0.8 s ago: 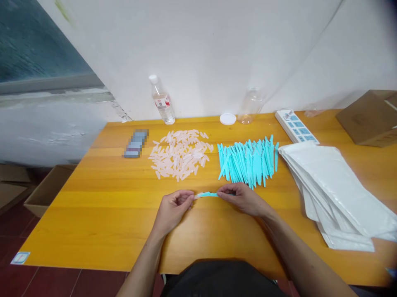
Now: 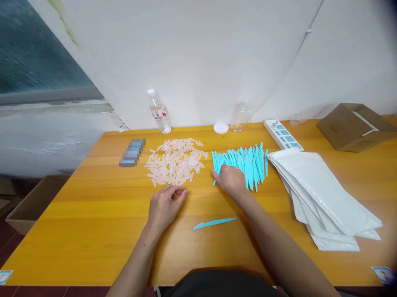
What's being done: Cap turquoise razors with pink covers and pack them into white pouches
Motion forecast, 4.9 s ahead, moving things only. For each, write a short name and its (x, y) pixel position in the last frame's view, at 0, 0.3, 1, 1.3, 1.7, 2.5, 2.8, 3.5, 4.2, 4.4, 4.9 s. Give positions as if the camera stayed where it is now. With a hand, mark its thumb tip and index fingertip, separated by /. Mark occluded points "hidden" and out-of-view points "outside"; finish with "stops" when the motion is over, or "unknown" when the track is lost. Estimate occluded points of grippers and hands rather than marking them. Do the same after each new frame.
turquoise razor: hidden hidden (215, 190) (212, 192) (209, 193) (211, 217) stops
turquoise razor: hidden hidden hidden hidden hidden hidden hidden (221, 184) (212, 195) (211, 197) (211, 200)
translucent pink razor cover: hidden hidden (191, 188) (187, 188) (189, 192) (199, 217) stops
left hand: (184, 191)/(184, 192) (181, 186)/(181, 185) (188, 188)/(190, 189) (185, 189)/(187, 189) (190, 191)/(191, 193) (198, 227)/(202, 217) (195, 213)/(197, 202) (179, 188)/(181, 184) (183, 183)/(184, 183) (185, 192)/(186, 195) (185, 201)/(187, 203)
right hand: (215, 170)/(223, 174) (220, 169)/(222, 175) (219, 191)/(220, 200) (216, 195)/(210, 194) (216, 196)/(207, 193) (221, 227)/(214, 219) (236, 181)/(239, 182) (223, 186)/(222, 193) (211, 194)/(220, 206) (211, 196)/(217, 208) (212, 200)/(219, 211)

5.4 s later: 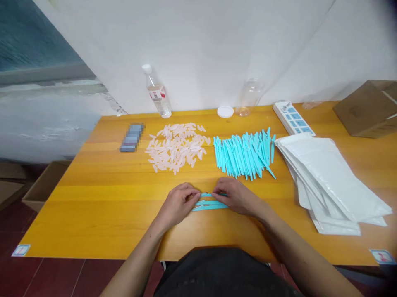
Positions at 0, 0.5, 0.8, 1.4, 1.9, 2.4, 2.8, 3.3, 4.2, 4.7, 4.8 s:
turquoise razor: (266, 166) (266, 166) (263, 157) (221, 169) (219, 174) (220, 176) (217, 179) (217, 182) (215, 198) stops
turquoise razor: hidden hidden hidden hidden hidden hidden hidden hidden hidden (260, 159) (248, 156)
translucent pink razor cover: hidden hidden hidden hidden (193, 164) (192, 169) (195, 180) (200, 182) (200, 197) stops
left hand: (200, 193)/(203, 199) (195, 198)/(201, 194) (185, 178)/(187, 172) (194, 166)/(193, 166) (189, 166)/(190, 167) (190, 171)/(190, 175) (194, 179)/(193, 183) (197, 181)/(197, 185) (195, 187)/(199, 180) (192, 163)/(193, 161) (197, 160)/(196, 157)
right hand: (214, 193)/(214, 197) (235, 177)/(233, 175) (265, 163)/(267, 162) (227, 173)/(219, 169) (225, 177)/(217, 175) (226, 178)/(219, 176) (224, 181)/(216, 180) (224, 182)/(215, 182) (254, 166)/(255, 162) (261, 162)/(262, 162) (253, 166)/(252, 163)

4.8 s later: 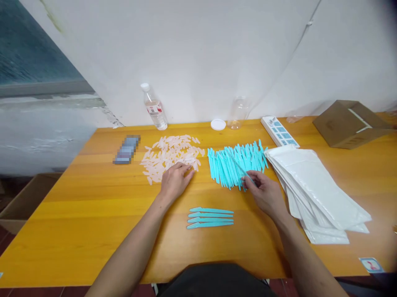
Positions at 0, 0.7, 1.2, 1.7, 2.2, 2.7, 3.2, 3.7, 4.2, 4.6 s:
turquoise razor: (241, 167) (206, 193) (210, 196) (209, 207) stops
turquoise razor: hidden hidden hidden hidden hidden hidden (231, 175) (209, 189) (211, 199) (209, 202)
translucent pink razor cover: hidden (180, 190) (191, 198) (195, 208) stops
translucent pink razor cover: hidden hidden hidden hidden hidden (199, 170) (192, 182) (186, 191) (196, 198) (196, 201)
left hand: (192, 172)/(191, 169) (179, 192)/(182, 190) (190, 198)/(194, 197) (190, 207)/(195, 206) (197, 175)/(195, 175) (197, 173)/(197, 175) (188, 184)/(187, 181) (183, 192)/(181, 192) (193, 198)/(195, 199) (200, 221)/(206, 203)
right hand: (245, 178)/(244, 175) (218, 197)/(209, 193) (218, 201)/(209, 196) (217, 212)/(210, 209) (245, 175)/(248, 173) (244, 173)/(245, 174) (237, 178)/(236, 181) (218, 189)/(217, 192) (213, 199)/(212, 203) (220, 220)/(213, 204)

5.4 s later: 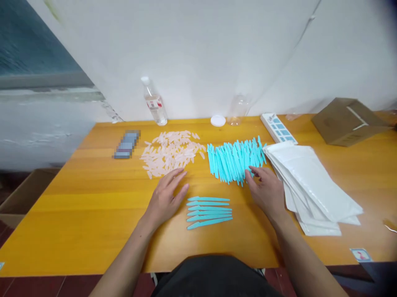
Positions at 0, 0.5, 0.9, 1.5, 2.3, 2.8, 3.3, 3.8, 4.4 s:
turquoise razor: hidden hidden (234, 164) (213, 180) (212, 184) (211, 186) (209, 193) (208, 199) (208, 199)
translucent pink razor cover: hidden hidden hidden (185, 171) (189, 178) (192, 183) (197, 192) (193, 198) (193, 198)
left hand: (186, 188)/(189, 173) (183, 175)/(186, 169) (182, 169)/(184, 167) (183, 172)/(185, 169) (187, 176)/(184, 177) (188, 181)/(186, 182) (193, 191)/(194, 194) (189, 195)/(193, 194) (181, 181)/(183, 181)
right hand: (247, 173)/(247, 168) (238, 165)/(240, 167) (239, 166)/(238, 169) (218, 181)/(219, 186) (218, 184)/(219, 190) (216, 186)/(218, 192) (215, 191)/(216, 198) (220, 192)/(217, 191) (222, 173)/(223, 173)

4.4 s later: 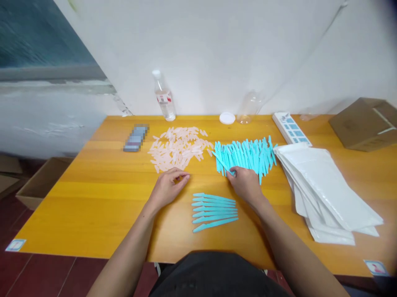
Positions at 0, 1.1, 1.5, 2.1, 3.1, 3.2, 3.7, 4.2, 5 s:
turquoise razor: (224, 164) (226, 179) (220, 178) (215, 191) stops
translucent pink razor cover: hidden (198, 163) (198, 177) (201, 190) stops
left hand: (188, 177)/(190, 177) (197, 165)/(197, 166) (196, 178)/(198, 180) (197, 190)/(201, 189) (203, 206)/(205, 187) stops
right hand: (229, 171)/(230, 171) (235, 179)/(234, 185) (233, 179)/(232, 184) (223, 192)/(221, 193) (226, 206)/(223, 188) (226, 206)/(223, 188) (226, 206)/(224, 188) (231, 197)/(225, 191) (229, 198)/(225, 190)

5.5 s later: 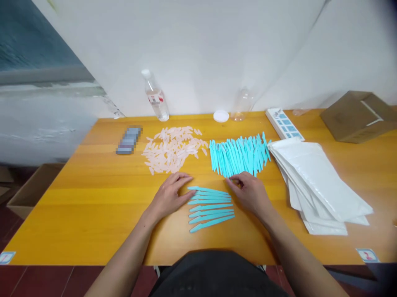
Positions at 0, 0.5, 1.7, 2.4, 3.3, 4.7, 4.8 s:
turquoise razor: hidden hidden (217, 166) (212, 171) (210, 176) (209, 184) (209, 185)
translucent pink razor cover: hidden hidden hidden (182, 163) (189, 173) (197, 182) (196, 183)
left hand: (193, 191)/(196, 179) (192, 167)/(193, 162) (191, 173)/(191, 175) (179, 165)/(181, 164) (188, 173)/(190, 173) (192, 182)/(197, 181) (192, 183)/(196, 184)
right hand: (228, 180)/(229, 181) (232, 161)/(233, 163) (217, 168)/(221, 170) (215, 173)/(210, 169) (213, 178)/(208, 176) (212, 184)/(209, 187) (214, 186)/(212, 188)

